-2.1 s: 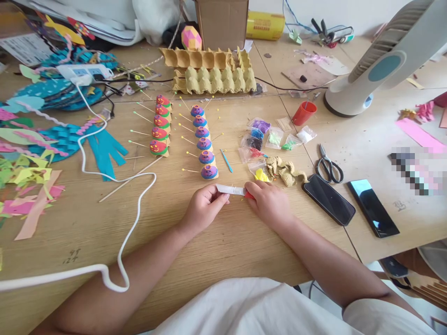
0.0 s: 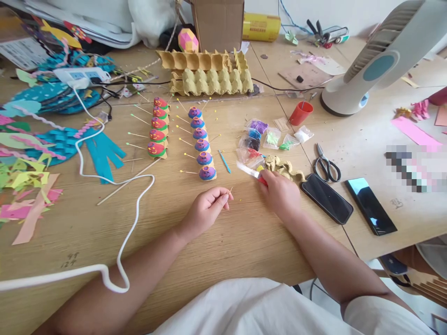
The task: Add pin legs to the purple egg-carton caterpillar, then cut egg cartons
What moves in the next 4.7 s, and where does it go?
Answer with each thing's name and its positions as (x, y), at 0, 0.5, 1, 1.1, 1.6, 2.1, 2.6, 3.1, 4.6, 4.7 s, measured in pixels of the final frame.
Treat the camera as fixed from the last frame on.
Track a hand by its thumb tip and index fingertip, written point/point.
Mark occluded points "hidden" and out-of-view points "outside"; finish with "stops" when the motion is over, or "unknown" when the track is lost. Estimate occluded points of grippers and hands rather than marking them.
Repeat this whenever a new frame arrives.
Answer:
red-handled knife: (262, 180) (246, 193) (257, 183) (258, 181) (258, 185) (263, 187) stops
yellow-tipped wooden pin: (230, 191) (230, 191) (229, 190) (228, 188) (230, 197) (234, 208) (240, 199) (237, 197) (243, 189) (250, 179)
left hand: (227, 194)/(231, 199) (228, 193)/(230, 196) (227, 192)/(230, 196) (226, 191)/(229, 195) (231, 195)/(231, 195) (234, 207)/(232, 206) (233, 201)/(233, 203) stops
right hand: (258, 183)/(259, 183) (248, 192)/(248, 190) (253, 186)/(253, 183) (255, 183)/(256, 176) (252, 186)/(252, 176) (237, 212)/(230, 212) (236, 200)/(239, 201) (243, 195)/(242, 193) (244, 186)/(246, 188) (249, 178)/(253, 180)

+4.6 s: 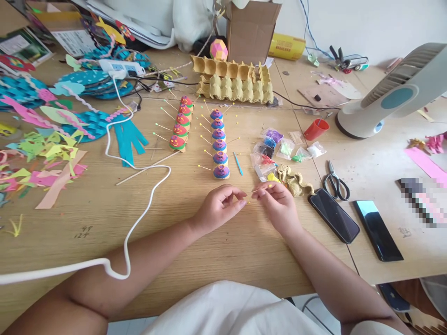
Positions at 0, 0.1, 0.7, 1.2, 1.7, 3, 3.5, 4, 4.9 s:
yellow-tipped wooden pin: (257, 192) (264, 183) (243, 165) (241, 166) (238, 165) (236, 165) stops
left hand: (245, 201)/(244, 199) (243, 201)/(243, 198) (232, 193)/(225, 197) (213, 183)/(207, 167) (218, 179)/(214, 166) (219, 178)/(215, 166) stops
right hand: (258, 189)/(259, 191) (264, 182)/(267, 185) (242, 163)/(246, 165) (240, 162)/(242, 164) (238, 162)/(239, 164) (232, 165)/(235, 167) stops

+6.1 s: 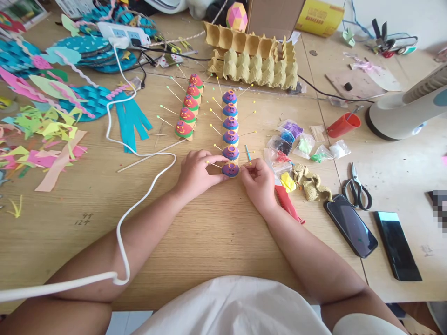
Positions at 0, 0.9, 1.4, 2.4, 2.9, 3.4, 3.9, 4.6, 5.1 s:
right hand: (242, 168)/(244, 171) (242, 168)/(244, 171) (242, 168)/(244, 170) (243, 164)/(247, 162) (244, 164)/(243, 162) (245, 164)/(244, 163) (242, 165)/(240, 163) (246, 164)/(251, 153) (255, 169)/(259, 151)

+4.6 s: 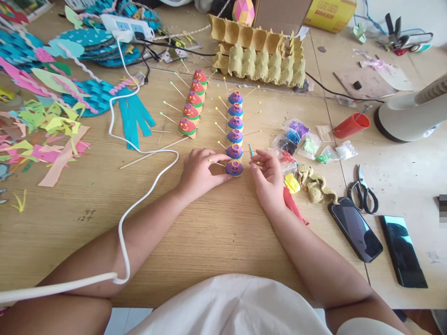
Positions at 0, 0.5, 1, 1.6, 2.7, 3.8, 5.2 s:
purple egg-carton caterpillar: (235, 135) (235, 135) (235, 135) (235, 135) (233, 135) (230, 120) (224, 115)
left hand: (231, 175)/(230, 159) (231, 177)/(224, 156) (207, 167)/(204, 150) (242, 225)/(233, 217) (246, 230)/(225, 221) stops
right hand: (251, 164)/(256, 153) (259, 169)/(264, 151) (263, 171)/(267, 151) (278, 166)/(279, 153) (236, 173)/(234, 156) (232, 157)/(230, 144) (225, 151)/(224, 140)

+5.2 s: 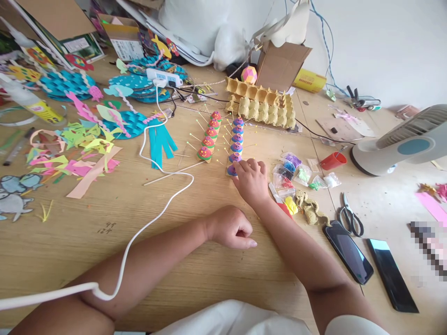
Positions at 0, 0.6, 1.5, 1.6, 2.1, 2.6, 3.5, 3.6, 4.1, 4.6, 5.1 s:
right hand: (235, 175)/(234, 166) (234, 175)/(233, 165) (239, 171)/(239, 162) (238, 170)/(238, 161) (232, 170)/(232, 162) (230, 170)/(230, 161) (224, 187)/(218, 181) (224, 188)/(215, 182) (209, 179)/(204, 169) (207, 178)/(203, 169) (234, 182)/(230, 179)

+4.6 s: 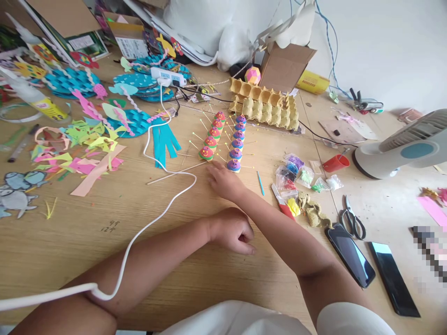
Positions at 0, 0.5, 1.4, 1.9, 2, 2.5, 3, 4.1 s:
pale yellow egg carton piece: (270, 113) (270, 113) (270, 113) (270, 113) (270, 113) (270, 111) (280, 94) (259, 210)
left hand: (253, 252)/(234, 240) (257, 253)/(235, 239) (256, 251)/(235, 239) (255, 248)/(237, 238) (255, 247)/(239, 239) (254, 245)/(250, 242) (254, 244)/(250, 243) unknown
right hand: (210, 178)/(207, 170) (237, 183)/(233, 180) (243, 185)/(240, 182) (279, 126)/(281, 115) (273, 123)/(277, 111) (264, 115)/(270, 113) (278, 98)/(286, 99) (264, 232)/(260, 204)

